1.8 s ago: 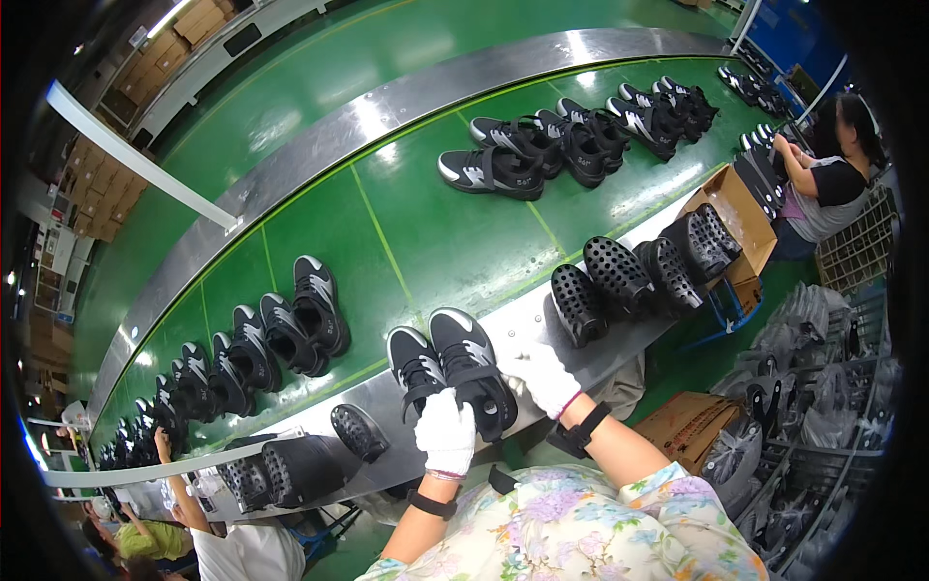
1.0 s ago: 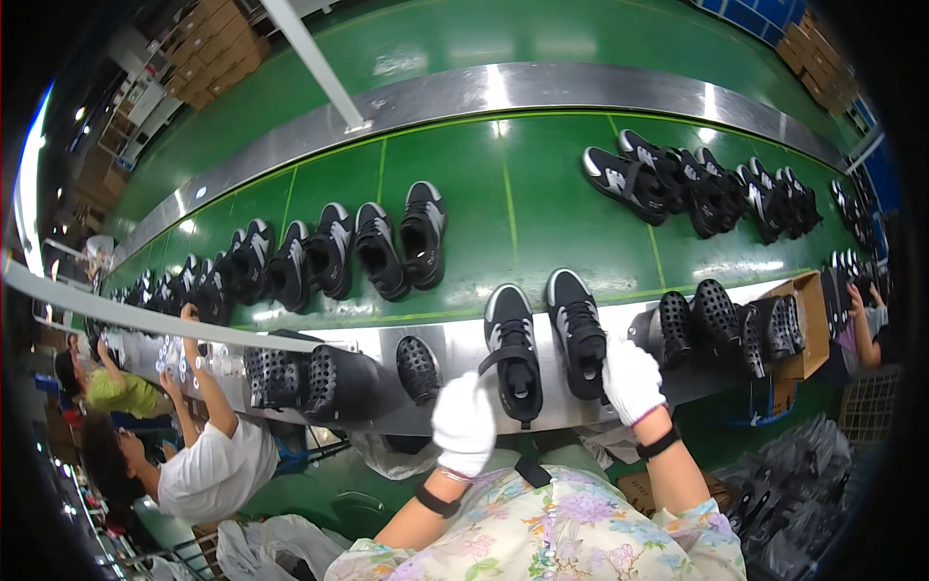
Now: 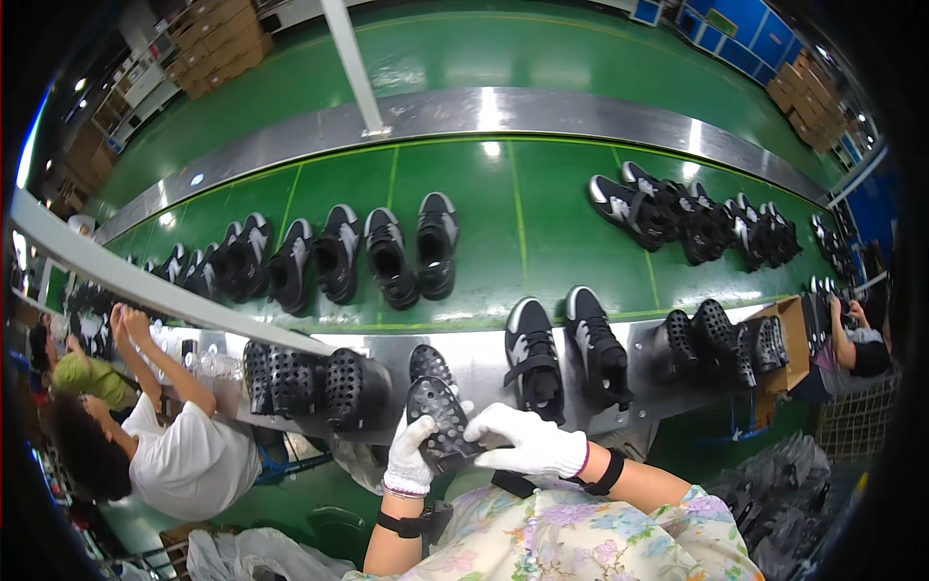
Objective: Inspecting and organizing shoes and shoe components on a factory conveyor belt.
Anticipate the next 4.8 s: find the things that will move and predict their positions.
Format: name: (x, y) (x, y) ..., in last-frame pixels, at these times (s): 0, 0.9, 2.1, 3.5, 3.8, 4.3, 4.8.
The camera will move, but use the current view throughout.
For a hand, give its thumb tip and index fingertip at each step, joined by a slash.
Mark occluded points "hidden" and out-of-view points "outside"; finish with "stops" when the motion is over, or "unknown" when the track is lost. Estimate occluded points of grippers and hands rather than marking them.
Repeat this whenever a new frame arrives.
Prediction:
black and grey sneaker: (533, 356) (533, 356) (533, 356) (538, 344) (537, 342) (548, 336) (549, 334)
black perforated shoe insert: (437, 418) (517, 416) (409, 355) (485, 369) stops
black perforated shoe insert: (772, 343) (772, 343) (775, 341) (611, 408) (593, 402) hidden hidden
left hand: (430, 422)/(440, 390) (506, 398)/(503, 388) (439, 343)/(413, 331) (548, 386)/(546, 364) (556, 382)/(554, 366) (558, 376)/(561, 356) (563, 384)/(561, 375)
right hand: (482, 462)/(471, 434) (540, 449)/(545, 405) (779, 370)/(774, 359) (621, 423)/(631, 396) (589, 423)/(603, 395) (564, 389)/(583, 365) (570, 353)/(572, 345)

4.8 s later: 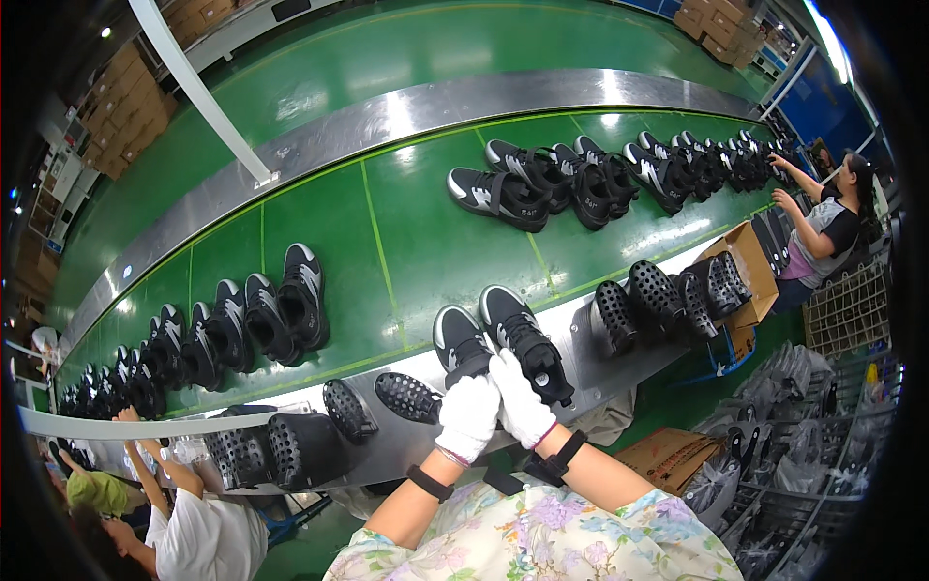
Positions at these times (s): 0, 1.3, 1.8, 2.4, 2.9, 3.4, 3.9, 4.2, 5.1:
black and grey sneaker: (463, 349) (468, 367) (470, 364) (368, 279) stops
black and grey sneaker: (525, 341) (525, 341) (520, 342) (402, 254) stops
black and grey sneaker: (496, 198) (496, 198) (496, 198) (496, 198) (475, 216) (483, 356) (481, 349) (480, 343) (484, 340)
black and grey sneaker: (527, 171) (527, 171) (527, 171) (527, 171) (512, 197) (537, 350) (532, 334) (535, 356) (543, 358)
left hand: (491, 397)/(486, 388) (462, 396)/(458, 386) (488, 406)/(463, 395) (378, 339)/(355, 334) (431, 414)/(417, 396) (501, 402)/(469, 379) (539, 371)/(529, 350) (527, 359)/(522, 348) (524, 375)/(522, 358)
right hand: (490, 364)/(495, 350) (496, 377)/(487, 364) (559, 408)/(561, 380) (471, 265)/(470, 250) (499, 242)/(510, 233) (533, 421)/(539, 401) (551, 383)/(542, 359) (553, 361)/(544, 346) (696, 360)/(698, 353)

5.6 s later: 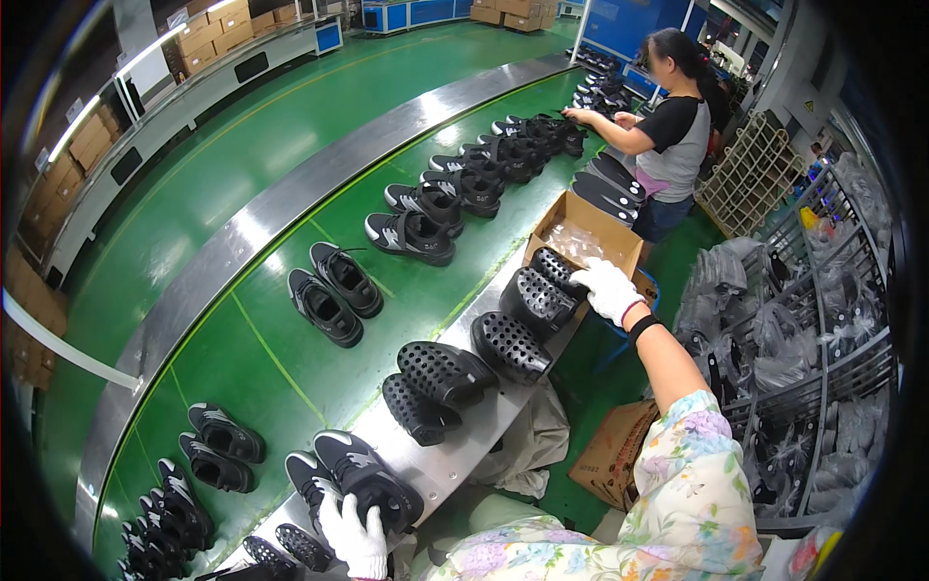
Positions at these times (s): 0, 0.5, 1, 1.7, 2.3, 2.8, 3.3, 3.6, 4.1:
black and grey sneaker: (367, 476) (367, 476) (367, 476) (350, 463) (344, 462) (354, 462) (358, 474) (359, 473) (357, 466)
black perforated shoe insert: (559, 270) (599, 242) (373, 532) (405, 517) hidden hidden hidden hidden hidden
left hand: (376, 515)/(350, 500) (356, 510)/(330, 493) (339, 519)/(331, 504) (383, 492)/(365, 477) (370, 490)/(366, 484) (378, 500)/(371, 492) (367, 502)/(355, 492) (361, 502)/(350, 495) (355, 522)/(344, 513)
right hand: (591, 289)/(579, 281) (617, 290)/(610, 274) (385, 556)/(371, 516) (421, 532)/(429, 511) (381, 494)/(384, 486) (384, 478)/(391, 456) (381, 460)/(381, 460) (386, 475)/(387, 476) (393, 475)/(387, 457)

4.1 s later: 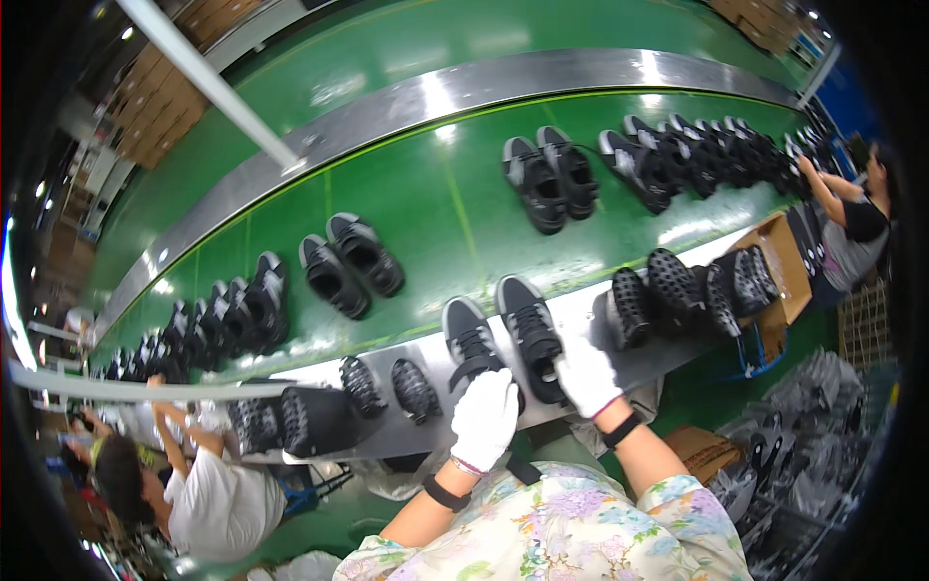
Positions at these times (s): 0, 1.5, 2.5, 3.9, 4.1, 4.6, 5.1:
black and grey sneaker: (473, 346) (477, 363) (477, 363) (460, 356) (460, 352) (445, 356) (449, 353)
black perforated shoe insert: (755, 276) (755, 276) (750, 274) (510, 420) (539, 422) (505, 420) hidden
left hand: (507, 390)/(503, 376) (404, 404)/(385, 393) (452, 393)/(430, 376) (454, 419)/(451, 402) (485, 408)/(474, 380) (465, 383)/(457, 370) (470, 387)/(464, 371)
right hand: (561, 361)/(563, 342) (421, 423)/(438, 382) (756, 312)/(753, 298) (517, 449)/(529, 407) (545, 447)/(557, 410) (509, 436)/(518, 404) (480, 391)/(495, 376)

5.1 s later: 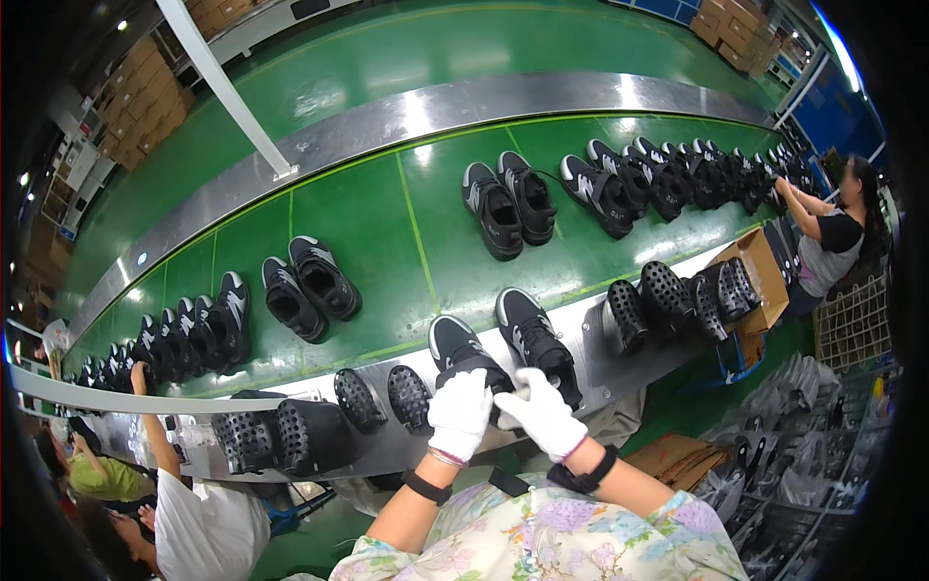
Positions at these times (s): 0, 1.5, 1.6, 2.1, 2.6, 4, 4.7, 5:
black and grey sneaker: (464, 359) (478, 370) (477, 368) (397, 275) (373, 279) stops
black and grey sneaker: (536, 343) (528, 335) (532, 344) (433, 256) stops
black and grey sneaker: (492, 211) (492, 211) (492, 211) (492, 211) (473, 223) (468, 355) (463, 346) (461, 347)
black and grey sneaker: (527, 198) (527, 198) (527, 198) (527, 198) (508, 202) (539, 316) (541, 368) (537, 374)
left hand: (488, 391)/(482, 376) (471, 410)/(461, 402) (485, 412)/(465, 405) (408, 321)/(379, 319) (457, 400)/(440, 385) (558, 377)/(553, 334) (538, 354)/(521, 351) (527, 360)/(529, 348)
right hand: (500, 394)/(510, 380) (533, 383)/(536, 373) (562, 398)/(567, 378) (464, 312)/(463, 286) (492, 257)/(498, 245) (570, 371)/(557, 335) (554, 356)/(544, 336) (540, 370)/(536, 350)

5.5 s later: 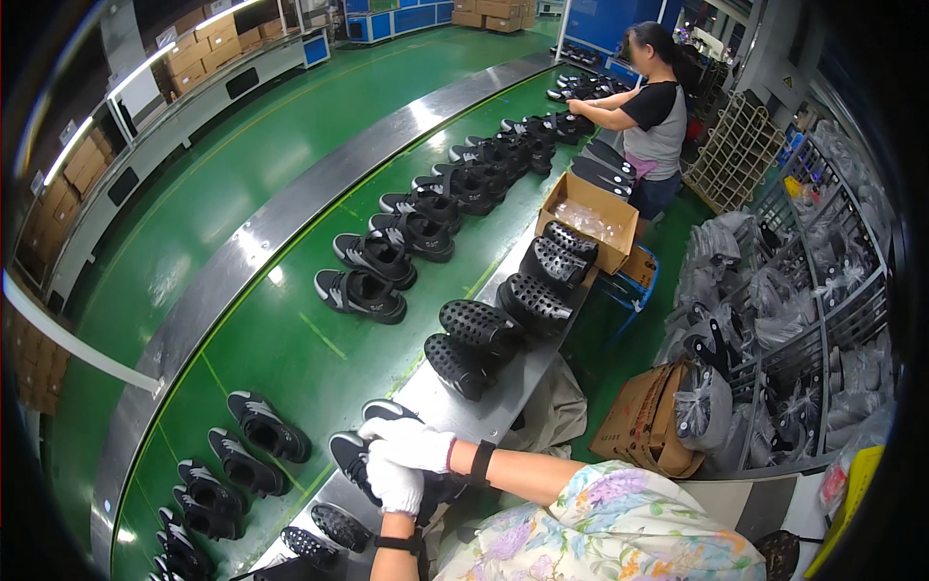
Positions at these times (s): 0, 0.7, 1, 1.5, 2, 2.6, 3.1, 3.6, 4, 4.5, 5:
black and grey sneaker: (354, 460) (353, 459) (354, 458) (356, 457) (356, 460) (356, 464) (366, 465) (374, 438) (376, 432) (371, 435) (377, 457)
black and grey sneaker: (396, 424) (406, 445) (406, 442) (406, 442) (406, 442) (406, 442) (406, 442) (406, 442) (406, 442) (406, 442) (400, 432)
stack of black perforated shoe inserts: (570, 241) (570, 241) (570, 241) (568, 243) (566, 242) (566, 242) (569, 244) (566, 250) (572, 245) (599, 223) (562, 357)
left hand: (406, 447)/(393, 444) (409, 461)/(385, 445) (406, 474)/(369, 444) (413, 481)/(368, 458) (415, 488)/(371, 465) (415, 494)/(373, 475) (409, 494)/(380, 484) (428, 450)/(401, 437) (429, 437)/(403, 424) (431, 441)/(401, 428) (479, 456)/(464, 437)
right hand: (376, 447)/(363, 430) (618, 263)/(616, 248) (605, 267)/(586, 249) (591, 267)/(584, 244) (597, 259)/(580, 246) (588, 253)/(580, 248) (577, 260)/(591, 231) (571, 270)/(588, 242) (578, 264)/(595, 240) (608, 240)/(619, 222) (598, 374)/(592, 343)

